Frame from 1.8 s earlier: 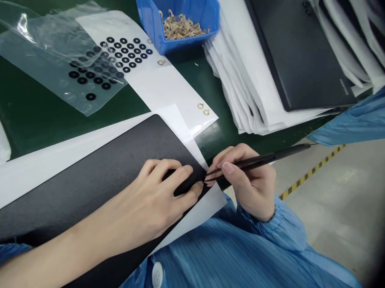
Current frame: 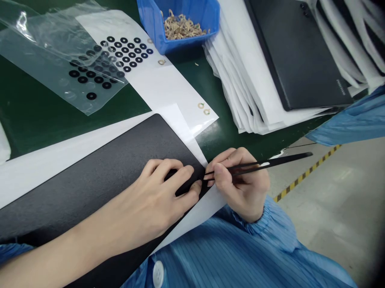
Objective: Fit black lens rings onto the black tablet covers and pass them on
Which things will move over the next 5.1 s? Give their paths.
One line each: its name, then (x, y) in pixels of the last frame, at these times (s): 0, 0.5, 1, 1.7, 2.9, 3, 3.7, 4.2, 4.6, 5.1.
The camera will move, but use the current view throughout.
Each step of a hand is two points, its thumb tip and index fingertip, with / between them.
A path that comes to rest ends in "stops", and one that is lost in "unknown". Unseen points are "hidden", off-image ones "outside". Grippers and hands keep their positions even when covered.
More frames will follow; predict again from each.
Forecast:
black tablet cover: (102, 210) (102, 210) (102, 210) (102, 210) (130, 210) (129, 212) (125, 197) outside outside outside
white foam sheet: (101, 203) (101, 203) (101, 203) (101, 203) (134, 211) (133, 212) (119, 205) outside outside outside
black tweezers: (259, 166) (259, 159) (259, 167) hidden (193, 153) (193, 150) (212, 159) (226, 147) (224, 146) (222, 145)
left hand: (186, 195)/(199, 184) (185, 194)/(200, 183) (185, 194)/(199, 185) (188, 199)/(188, 190) (115, 128)/(113, 136) (114, 128)/(116, 140) (57, 118)/(40, 152) unknown
right hand: (212, 168)/(220, 174) (216, 167)/(221, 167) (209, 176)/(219, 175) (1, 50)/(63, 68) (178, 153)/(190, 157) (175, 156)/(195, 166) (187, 158)/(184, 154) (197, 148)/(199, 155) (195, 150)/(195, 152) (196, 151)/(195, 156)

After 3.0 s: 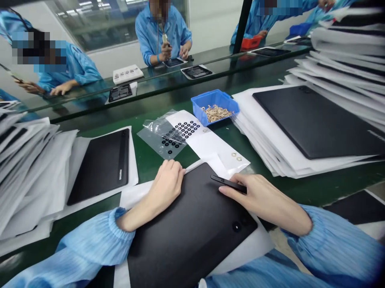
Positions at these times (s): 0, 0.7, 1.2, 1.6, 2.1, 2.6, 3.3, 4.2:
black tablet cover: (188, 230) (189, 213) (98, 159) (99, 163) stops
white foam sheet: (189, 232) (185, 218) (99, 169) (98, 172) stops
black tweezers: (232, 185) (246, 189) (256, 183) (254, 184) (254, 184) (252, 184) (245, 179) (248, 179)
black lens ring: (170, 152) (170, 152) (170, 152) (170, 152) (170, 152) (171, 152) (220, 190) (222, 189)
left hand: (183, 169)/(182, 176) (176, 165)/(164, 178) (84, 145)/(79, 147) (165, 151)/(165, 151) (170, 153)/(170, 152) (172, 153)/(171, 154) (225, 194)/(221, 192) (221, 193)/(228, 190)
right hand: (220, 189)/(236, 200) (229, 191)/(226, 190) (236, 185)/(238, 192) (234, 186)/(234, 190) (235, 187)/(235, 193) (235, 183)/(237, 193) (219, 186)/(222, 193) (222, 185)/(226, 193)

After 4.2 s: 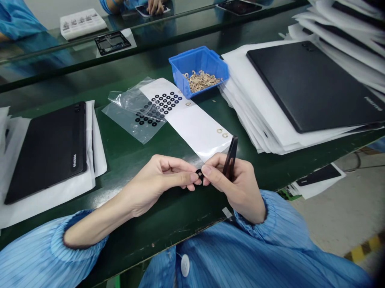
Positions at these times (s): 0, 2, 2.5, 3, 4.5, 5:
black lens ring: (200, 174) hidden outside hidden hidden hidden
left hand: (199, 179)/(206, 176) outside outside outside unknown

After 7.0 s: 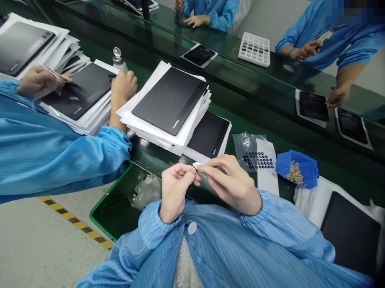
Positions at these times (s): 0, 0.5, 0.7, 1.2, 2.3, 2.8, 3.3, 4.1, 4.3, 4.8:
white wiping cloth: (198, 166) (199, 169) (199, 170) (199, 170) (195, 169) (200, 176) (210, 170) (193, 173) (193, 173) (197, 174)
left hand: (197, 170)/(198, 175) (196, 170)/(197, 175) (197, 171)/(198, 175) (196, 170)/(196, 175) (195, 171)/(194, 180) (194, 171)/(192, 179) (190, 173)/(190, 181) (193, 175)/(191, 183) stops
right hand: (209, 175)/(198, 169) (209, 176)/(194, 171) (209, 176)/(194, 171) (209, 176)/(198, 173) (206, 177)/(196, 171) (212, 182)/(202, 179) (221, 178)/(210, 171) (204, 180)/(191, 177) (205, 180)/(193, 179) (206, 180)/(195, 180)

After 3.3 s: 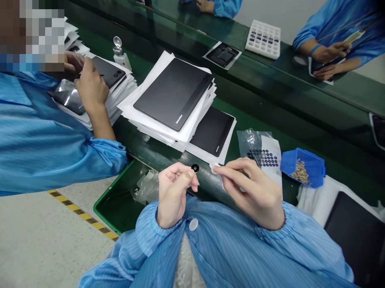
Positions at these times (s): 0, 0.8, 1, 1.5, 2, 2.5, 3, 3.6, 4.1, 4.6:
black lens ring: (195, 168) hidden hidden hidden (198, 171) (198, 172) (202, 173) (206, 179) stops
white wiping cloth: (215, 167) (197, 170) (198, 170) (201, 171) (212, 164) (208, 167) (214, 188) (220, 193) stops
left hand: (194, 169)/(194, 178) (197, 172)/(194, 181) (196, 171)/(194, 180) (198, 173)/(196, 181) (199, 173)/(196, 184) (198, 173)/(196, 183) (202, 175)/(200, 185) (202, 176)/(200, 187) (206, 178)/(204, 186) (206, 179)/(203, 188)
right hand: (226, 175)/(215, 168) (209, 177)/(196, 174) (210, 178)/(197, 176) (211, 178)/(199, 177) (224, 171)/(212, 168) (220, 172)/(208, 168) (206, 173)/(195, 174) (210, 180)/(200, 180) (210, 176)/(202, 178) (209, 176)/(206, 185)

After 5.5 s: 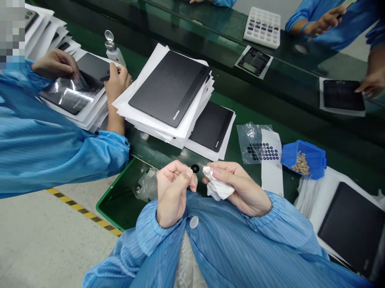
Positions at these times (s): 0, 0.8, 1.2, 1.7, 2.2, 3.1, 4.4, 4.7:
white wiping cloth: (217, 185) (201, 168) (197, 172) (200, 170) (209, 170) (200, 177) (210, 170) (210, 169)
right hand: (208, 169)/(203, 172) (207, 170)/(200, 168) (206, 175)/(196, 174) (210, 174)/(199, 172) (219, 173)/(207, 172) (212, 178)/(199, 177) (220, 172)/(209, 171) (219, 173)/(208, 171)

